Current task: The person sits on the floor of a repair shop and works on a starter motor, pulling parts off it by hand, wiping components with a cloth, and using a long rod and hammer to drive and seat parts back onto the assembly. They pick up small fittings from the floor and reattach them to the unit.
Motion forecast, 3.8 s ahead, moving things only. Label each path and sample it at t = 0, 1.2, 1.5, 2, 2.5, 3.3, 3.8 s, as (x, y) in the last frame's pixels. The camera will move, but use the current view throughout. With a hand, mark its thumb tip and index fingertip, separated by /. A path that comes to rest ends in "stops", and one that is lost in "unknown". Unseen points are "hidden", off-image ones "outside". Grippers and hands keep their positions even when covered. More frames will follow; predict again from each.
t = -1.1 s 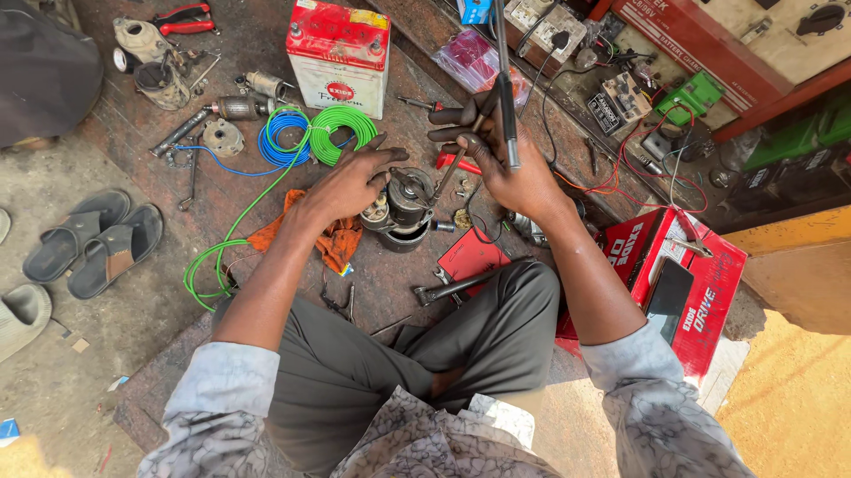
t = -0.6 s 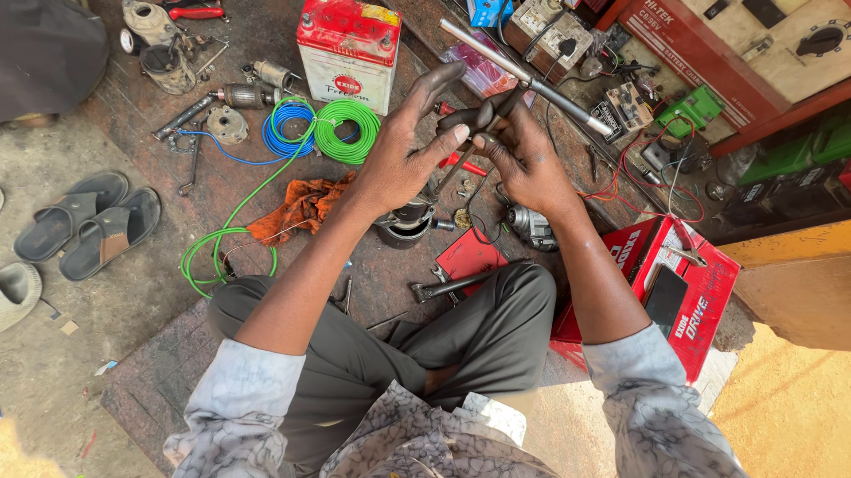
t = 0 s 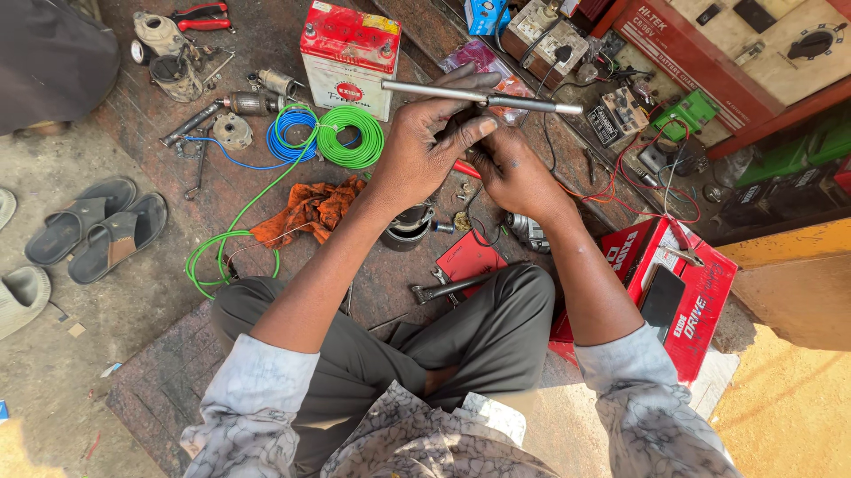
metal T-handle socket wrench: (480, 106) (492, 98) (498, 104) (485, 101) (474, 96) (471, 104) (470, 113)
left hand: (488, 129)/(494, 92) (489, 125)/(486, 98) (486, 128)/(482, 103) (483, 125)/(480, 98) (479, 130)/(474, 108) (442, 201)/(418, 129) (429, 220)/(388, 170)
right hand: (472, 157)/(465, 133) (463, 159)/(464, 125) (465, 162)/(473, 124) (458, 156)/(457, 127) (567, 65)/(585, 35) (506, 99)/(452, 96) (502, 109)/(457, 102)

